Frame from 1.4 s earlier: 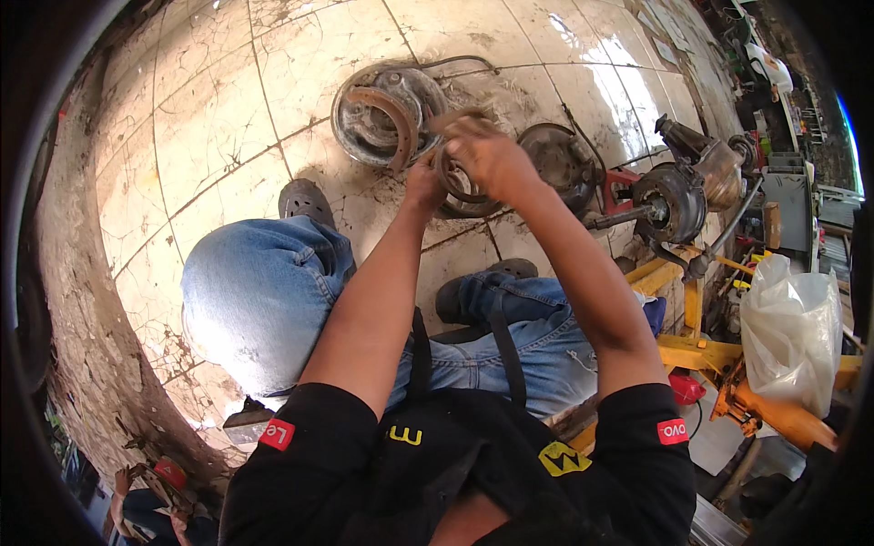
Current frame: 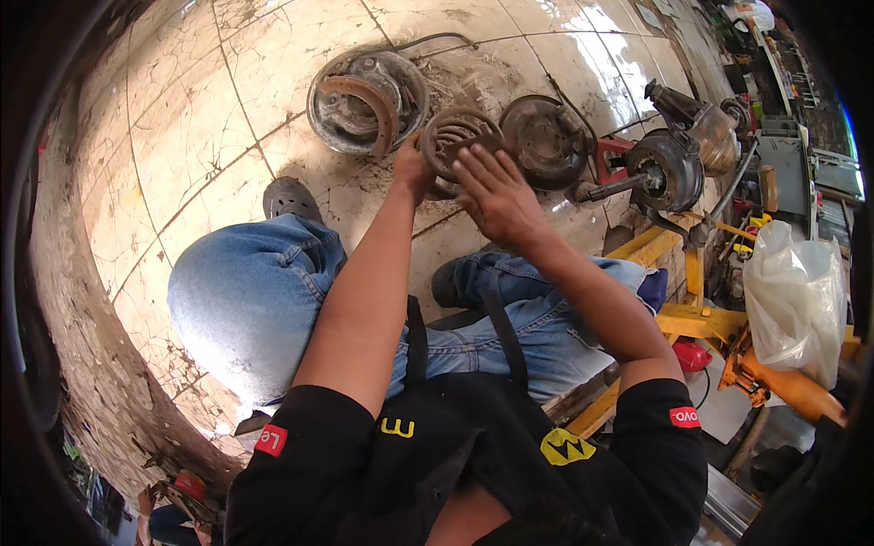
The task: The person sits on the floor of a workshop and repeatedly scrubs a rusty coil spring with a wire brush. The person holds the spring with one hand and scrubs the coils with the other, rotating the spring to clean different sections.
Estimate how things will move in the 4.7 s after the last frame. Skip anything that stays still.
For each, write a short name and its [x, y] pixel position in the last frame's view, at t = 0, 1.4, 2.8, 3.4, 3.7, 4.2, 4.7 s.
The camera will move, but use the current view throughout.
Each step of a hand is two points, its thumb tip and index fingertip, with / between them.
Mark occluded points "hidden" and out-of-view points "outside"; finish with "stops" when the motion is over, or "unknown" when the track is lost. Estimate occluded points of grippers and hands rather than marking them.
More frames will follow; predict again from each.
brown piece of sandpaper: [481, 146] [480, 101] [506, 150] [519, 150] [525, 151] [536, 151] [498, 166]
right hand: [470, 179]/[468, 149] [486, 120]/[495, 102] [521, 118]/[499, 126] [477, 161]/[500, 129] [478, 161]/[496, 130] [533, 176]/[534, 143] [497, 213]/[476, 182]

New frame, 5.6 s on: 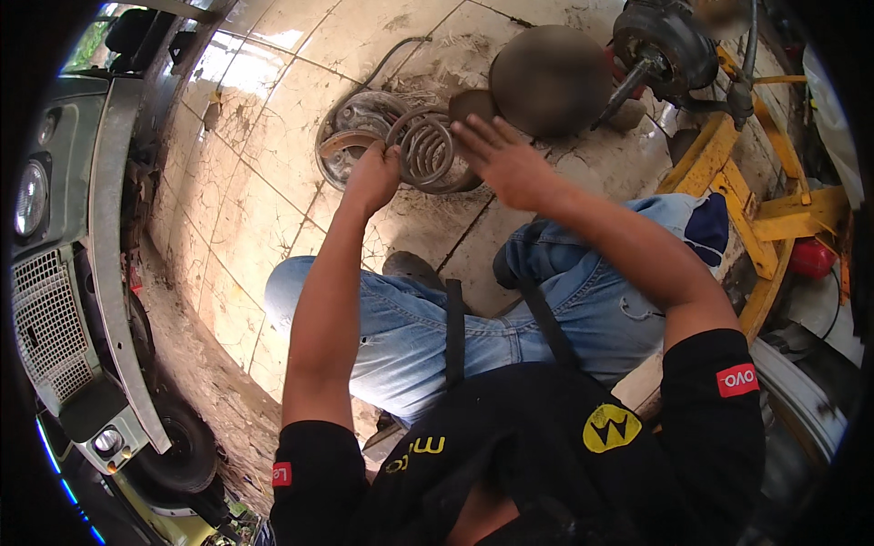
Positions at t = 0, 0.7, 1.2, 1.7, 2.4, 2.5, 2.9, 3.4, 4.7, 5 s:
rusty coil spring: [429, 149] [429, 145] [424, 145] [424, 144] [430, 140] [428, 141] [432, 140] [436, 140] [450, 142] [451, 140]
brown piece of sandpaper: [471, 109] [472, 105] [451, 149] [436, 170] [454, 150] [457, 147] [467, 135] [464, 138] [467, 146] [467, 157]
left hand: [396, 148]/[388, 154] [391, 123]/[389, 118] [391, 119]/[389, 112] [394, 118]/[391, 114] [398, 116]/[396, 112] [396, 116]/[395, 114] [397, 115]/[396, 114] [398, 118]/[395, 118] [413, 117]/[411, 125] [412, 119]/[410, 126]
right hand: [490, 173]/[457, 149] [483, 161]/[450, 139] [475, 187]/[436, 169] [472, 210]/[434, 195] [479, 195]/[446, 173] [479, 195]/[444, 174] [487, 181]/[453, 160] [482, 183]/[448, 157] [493, 180]/[464, 157] [492, 182]/[462, 157]

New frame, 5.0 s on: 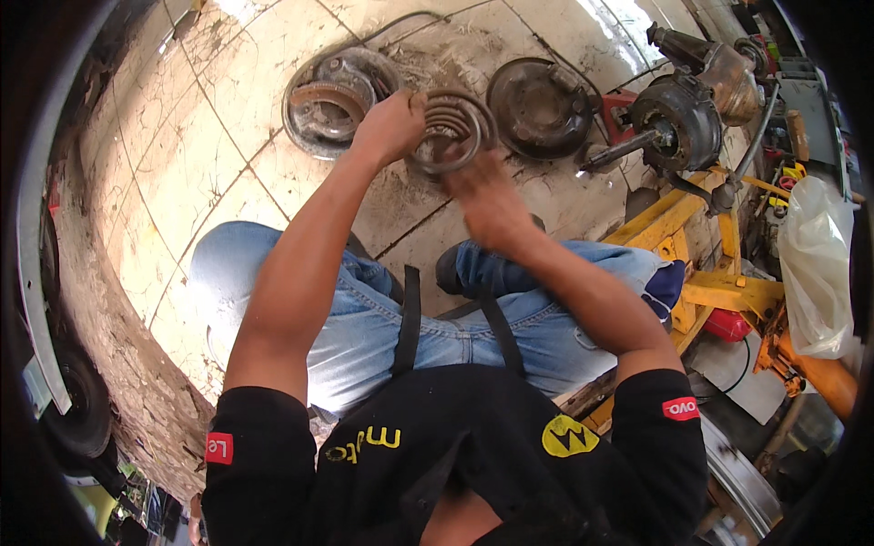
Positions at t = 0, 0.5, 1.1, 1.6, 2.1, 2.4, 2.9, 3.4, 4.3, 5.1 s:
rusty coil spring: [449, 131] [445, 140] [459, 123] [464, 127] [485, 139] [470, 137] [454, 131] [446, 120] stops
brown piece of sandpaper: [460, 154] [470, 141] [469, 146] [482, 141] [488, 144] [478, 135] [469, 143] [470, 127] stops
left hand: [421, 96]/[410, 102] [441, 99]/[431, 91] [421, 94]/[405, 101] [432, 95]/[416, 95] [482, 93]/[468, 90] [465, 96]/[456, 95] [433, 84]/[427, 86] [411, 88]/[407, 92] [419, 92]/[409, 98] [421, 97]/[407, 98]
right hand: [476, 187]/[454, 153] [477, 190]/[456, 156] [487, 181]/[467, 142] [496, 177]/[472, 141] [486, 186]/[467, 164] [489, 177]/[472, 155] [501, 184]/[476, 161] [489, 158]/[471, 118] [471, 164]/[455, 139] [470, 167]/[455, 138]

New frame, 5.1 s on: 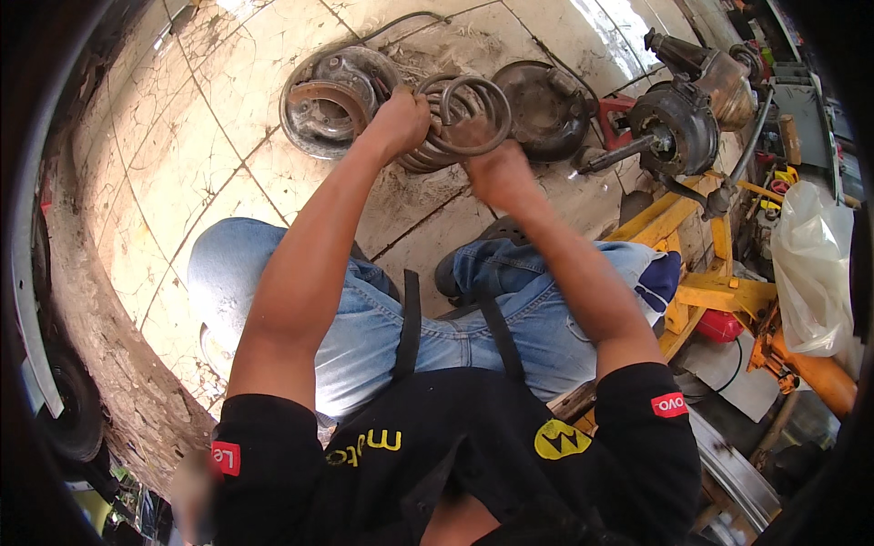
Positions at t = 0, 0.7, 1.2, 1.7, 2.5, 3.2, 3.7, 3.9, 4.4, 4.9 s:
rusty coil spring: [455, 121] [447, 126] [451, 134] [450, 143] [460, 142] [470, 113] [483, 129] stops
brown piece of sandpaper: [468, 134] [441, 166] hidden hidden hidden hidden hidden hidden hidden [515, 148]
left hand: [425, 97]/[410, 98] [413, 90]/[407, 101] [414, 113]/[410, 117] [439, 85]/[437, 80] [433, 130]/[417, 131] [446, 124]/[439, 133] [451, 119]/[429, 103] [449, 115]/[427, 102] [452, 117]/[434, 100] [452, 116]/[434, 96]
right hand: [470, 169]/[456, 139] [464, 177]/[447, 154] [456, 185]/[443, 163] [461, 188]/[446, 163] [471, 192]/[455, 166] [477, 177]/[460, 148] [486, 184]/[474, 157] [483, 184]/[470, 162] [491, 194]/[475, 160] [510, 177]/[493, 142]

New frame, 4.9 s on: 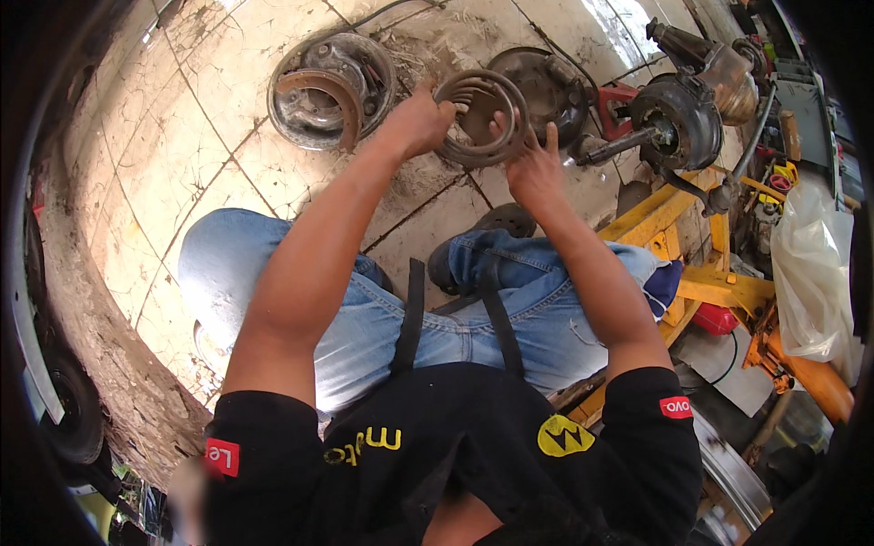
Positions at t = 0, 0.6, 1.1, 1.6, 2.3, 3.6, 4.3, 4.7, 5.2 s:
rusty coil spring: [479, 117] [473, 116] [472, 119] [467, 115] [473, 116] [442, 106] [430, 120] [420, 120] [425, 136]
brown piece of sandpaper: [511, 138] [498, 140] [481, 169] [477, 169] [498, 142] [530, 125] [458, 154] [477, 126] [467, 133]
left hand: [446, 106]/[426, 85] [439, 105]/[419, 80] [438, 105]/[417, 80] [434, 99]/[417, 76] [438, 100]/[423, 78] [403, 80]/[386, 67] [407, 68]/[401, 82] [395, 69]/[385, 78] [407, 82]/[398, 88]
right hand: [506, 168]/[489, 132] [496, 176]/[479, 143] [492, 186]/[477, 153] [487, 185]/[481, 173] [504, 167]/[490, 133] [524, 147]/[533, 132] [505, 120]/[458, 116] [508, 110]/[453, 106] [501, 109]/[445, 111]

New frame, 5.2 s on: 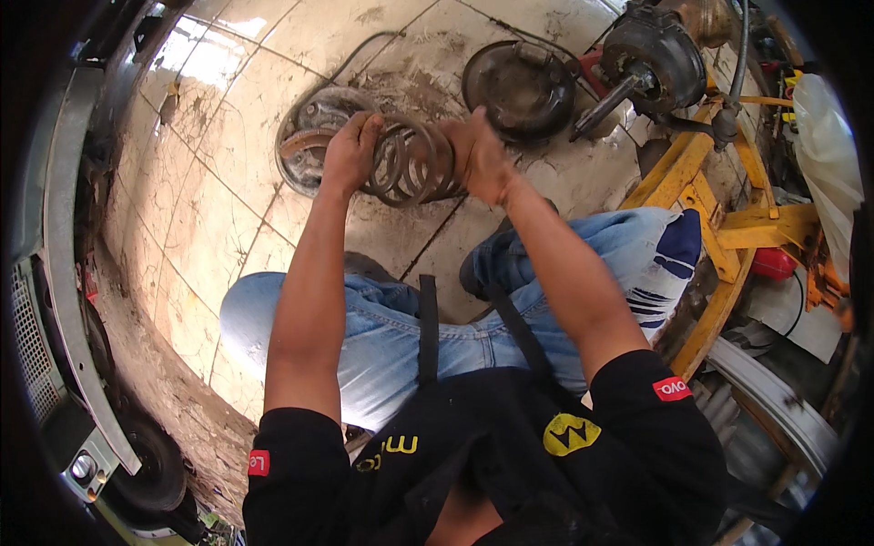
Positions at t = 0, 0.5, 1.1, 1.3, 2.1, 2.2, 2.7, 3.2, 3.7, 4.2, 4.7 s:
brown piece of sandpaper: [451, 145] [444, 145] [440, 126] [443, 136] [432, 128] [433, 133] [434, 133] [434, 129] [444, 124] [454, 125] [437, 130]
left hand: [377, 118]/[376, 124] [394, 121]/[390, 123] [401, 127]/[385, 125] [406, 126]/[388, 124] [408, 125]/[376, 109] [407, 127]/[375, 110] [411, 129]/[373, 108] [405, 127]/[369, 108] [410, 125]/[369, 108] [404, 122]/[364, 112] [405, 120]/[372, 114]
right hand: [473, 112]/[426, 131] [463, 116]/[431, 136] [458, 110]/[422, 133] [469, 105]/[427, 125] [449, 119]/[427, 123] [448, 120]/[426, 129] [448, 124]/[429, 133] [452, 119]/[426, 124] [446, 125]/[441, 131] [459, 120]/[449, 118] [441, 138]/[436, 123]

